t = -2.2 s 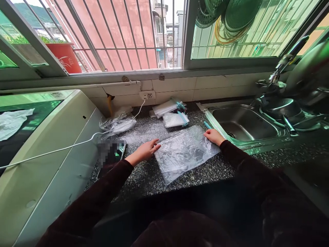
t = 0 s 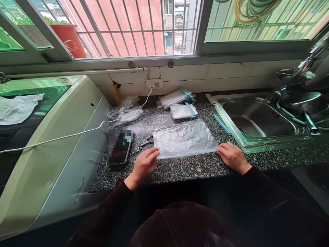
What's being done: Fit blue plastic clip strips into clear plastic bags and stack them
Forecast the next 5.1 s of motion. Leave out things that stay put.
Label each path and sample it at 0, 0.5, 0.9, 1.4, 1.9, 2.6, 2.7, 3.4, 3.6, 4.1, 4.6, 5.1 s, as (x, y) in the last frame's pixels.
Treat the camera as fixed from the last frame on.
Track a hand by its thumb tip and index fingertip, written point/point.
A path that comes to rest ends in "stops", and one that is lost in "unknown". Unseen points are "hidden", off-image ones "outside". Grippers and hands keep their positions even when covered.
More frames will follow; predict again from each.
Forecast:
clear plastic bag: (185, 139) (184, 151) (187, 167) (188, 166) (194, 145) (190, 144) (190, 144) (186, 145) (180, 147) (176, 153) (177, 155) (182, 152)
left hand: (155, 156)/(161, 154) (170, 183)/(173, 176) (152, 166)/(155, 154) (169, 157)/(174, 155) (173, 148)/(171, 154) (171, 147)/(168, 149) (169, 147)/(168, 149) (173, 155)/(172, 157) (169, 158)/(169, 160) (155, 164)/(163, 161) (151, 163)/(160, 158) (175, 164)/(178, 154)
right hand: (218, 150)/(215, 151) (197, 162)/(192, 163) (210, 160)/(205, 160) (209, 163)/(204, 164) (212, 155)/(213, 162) (210, 157)/(209, 155) (210, 158)/(209, 155) (205, 164)/(203, 158) (201, 163)/(199, 159) (201, 161)/(197, 161) (199, 155)/(195, 156) (203, 160)/(201, 160)

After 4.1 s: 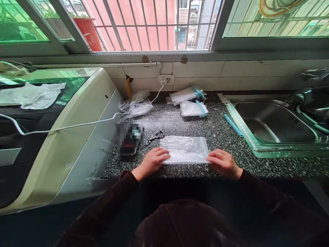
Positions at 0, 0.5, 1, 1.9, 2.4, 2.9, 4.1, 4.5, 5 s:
clear plastic bag: (184, 150) (185, 152) (191, 150) (193, 163) (189, 146) (187, 147) (185, 145) (178, 149) (187, 144)
left hand: (163, 158)/(170, 157) (159, 157)/(168, 154) (183, 161)/(187, 151) (171, 162)/(176, 160) (172, 155)/(172, 159) (172, 154)/(171, 159) (179, 155)/(181, 155) (164, 134)/(168, 136) (180, 133)/(176, 134)
right hand: (209, 160)/(205, 160) (208, 154)/(203, 155) (212, 160)/(209, 160) (206, 161)/(202, 162) (202, 149)/(207, 156) (194, 159)/(197, 158) (188, 156)/(189, 154) (202, 155)/(202, 156) (198, 140)/(199, 146)

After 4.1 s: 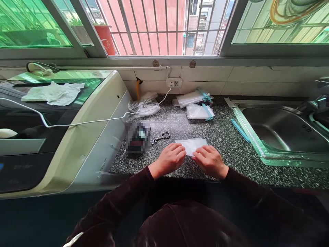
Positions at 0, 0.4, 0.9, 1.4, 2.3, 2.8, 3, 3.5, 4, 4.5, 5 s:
clear plastic bag: (191, 146) (184, 149) (193, 145) (194, 149) (191, 146) (185, 143) (184, 146) (183, 145) (179, 143) stops
blue plastic clip strip: (240, 130) (240, 130) (240, 130) (240, 130) (240, 130) (240, 128) (238, 129) (240, 127) (215, 118) (191, 124) (184, 131)
left hand: (184, 156)/(186, 156) (172, 134)/(175, 136) (187, 134)/(183, 135) (192, 136)/(190, 137) (191, 138)/(190, 141) (183, 134)/(182, 136) (184, 135)/(182, 138) (182, 134)/(180, 137) (178, 131)/(177, 134) stops
right hand: (193, 157)/(194, 155) (207, 157)/(207, 159) (204, 142)/(205, 148) (204, 136)/(206, 142) (196, 148)/(196, 153) (239, 132)/(242, 132) (238, 134)/(243, 134) (242, 133)/(244, 134) (221, 126)/(223, 127) (196, 129)/(198, 130) (193, 134)/(193, 134)

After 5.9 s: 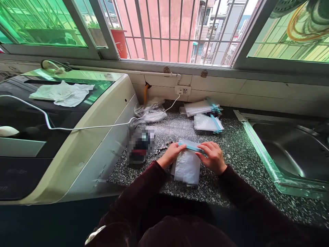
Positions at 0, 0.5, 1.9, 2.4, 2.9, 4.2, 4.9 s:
right hand: (196, 152)/(197, 148) (195, 152)/(195, 150) (197, 151)/(197, 149) (198, 151)/(196, 149) (198, 151)/(197, 148) (200, 150)/(198, 147) (203, 149)/(201, 145)

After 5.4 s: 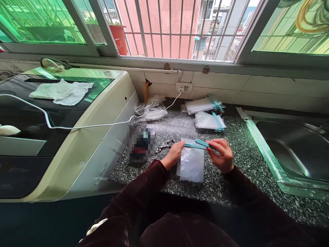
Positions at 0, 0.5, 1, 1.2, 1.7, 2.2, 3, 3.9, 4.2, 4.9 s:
clear plastic bag: (192, 161) (191, 161) (191, 160) (190, 160) (189, 158) (188, 156) (187, 155) stops
blue plastic clip strip: (198, 145) (204, 145) (210, 145) (213, 144) (215, 144) (215, 141) (213, 138) (210, 141) (210, 144) (211, 144)
left hand: (186, 140)/(189, 148) (186, 139)/(189, 147) (186, 138)/(188, 145) (185, 137)/(187, 144) (182, 136)/(185, 143) (181, 136)/(183, 140) (179, 134)/(181, 139) (178, 133)/(180, 139) (177, 133)/(179, 138) (185, 141)/(183, 142)
right hand: (207, 146)/(206, 143) (212, 145)/(210, 142) (219, 143)/(219, 142) (221, 143)/(221, 142) (226, 142)/(225, 140) (233, 138)/(229, 137) (235, 137)/(229, 136) (209, 143)/(210, 139) (207, 146)/(207, 143) (208, 146)/(209, 145)

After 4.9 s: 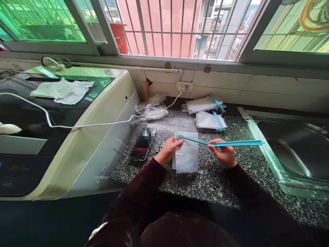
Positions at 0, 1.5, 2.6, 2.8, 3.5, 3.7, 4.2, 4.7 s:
clear plastic bag: (186, 154) (189, 156) (186, 156) (187, 156) (189, 157) (190, 159) stops
blue plastic clip strip: (212, 144) (213, 148) (209, 146) (209, 146) (209, 147) (210, 147) (207, 145) (199, 146)
left hand: (185, 141)/(183, 141) (188, 144)/(188, 146) (184, 141)/(183, 141) (184, 141)/(183, 141) (187, 142)/(186, 143) (189, 143)/(187, 146) (190, 144)/(187, 148) (191, 146)/(188, 150)
right hand: (209, 145)/(209, 144) (208, 149)/(209, 148) (213, 147)/(216, 143) (214, 147)/(216, 144) (212, 148)/(212, 145) (211, 148)/(212, 146) (208, 149)/(208, 147) (206, 150)/(204, 147)

